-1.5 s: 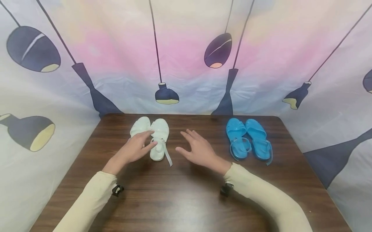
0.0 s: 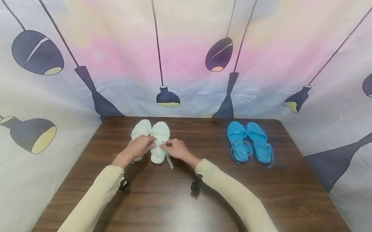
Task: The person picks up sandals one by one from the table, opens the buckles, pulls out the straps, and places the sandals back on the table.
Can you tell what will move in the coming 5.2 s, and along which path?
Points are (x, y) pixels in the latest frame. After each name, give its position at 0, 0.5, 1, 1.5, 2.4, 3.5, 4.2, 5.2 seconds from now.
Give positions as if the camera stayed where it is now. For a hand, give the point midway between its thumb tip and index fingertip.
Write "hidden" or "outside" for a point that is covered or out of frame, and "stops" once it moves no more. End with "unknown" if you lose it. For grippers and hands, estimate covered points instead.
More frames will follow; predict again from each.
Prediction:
white sandal: (159, 142) (160, 143) (170, 139) (185, 143) (205, 159) (206, 164) stops
left hand: (151, 145) (153, 144) (163, 138) (177, 143) (197, 158) (198, 167) (208, 165) (208, 173)
right hand: (157, 145) (158, 146) (169, 141) (184, 145) (204, 162) (205, 170) (208, 172) (211, 176)

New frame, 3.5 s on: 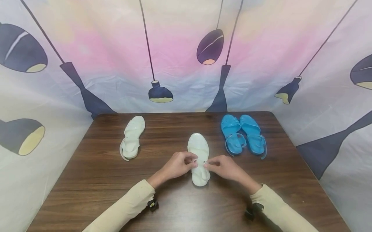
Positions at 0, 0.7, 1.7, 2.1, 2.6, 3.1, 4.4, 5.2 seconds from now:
left hand: (193, 162) (202, 159) (203, 168) stops
right hand: (200, 165) (203, 167) (206, 170) (204, 168) (207, 171) stops

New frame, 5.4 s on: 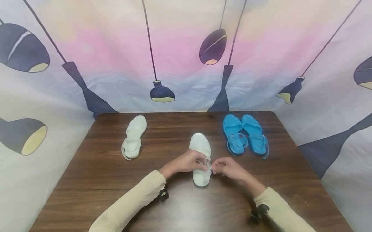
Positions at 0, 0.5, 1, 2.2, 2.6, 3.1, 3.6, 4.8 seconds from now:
right hand: (207, 170) (208, 171) (206, 167) (206, 165) (207, 163) (206, 162) (208, 161) (215, 167)

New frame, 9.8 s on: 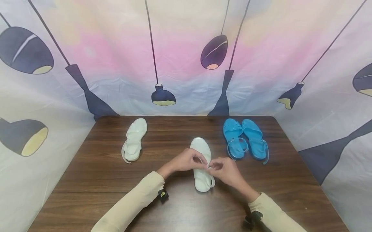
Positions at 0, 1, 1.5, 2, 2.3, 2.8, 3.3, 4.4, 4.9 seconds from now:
left hand: (202, 168) (202, 168) (198, 166) (193, 163) (192, 162) (187, 156) (198, 152) (195, 171) (195, 173)

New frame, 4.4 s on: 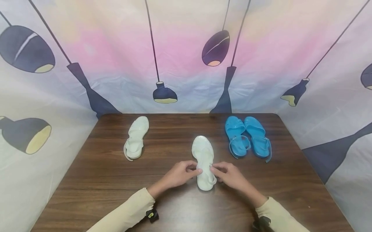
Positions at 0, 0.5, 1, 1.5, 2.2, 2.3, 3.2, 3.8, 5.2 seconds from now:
white sandal: (205, 162) (204, 163) (202, 162) (193, 153) (173, 138) (169, 137) (157, 135) (157, 136) (159, 143)
white sandal: (137, 137) (137, 137) (137, 137) (137, 137) (137, 137) (137, 137) (137, 137) (137, 137) (145, 129)
left hand: (196, 169) (197, 171) (194, 171) (186, 161) (165, 146) (162, 143) (123, 137) (124, 138) (130, 129)
right hand: (206, 168) (206, 168) (204, 167) (196, 158) (176, 142) (173, 140) (159, 137) (157, 137) (153, 132)

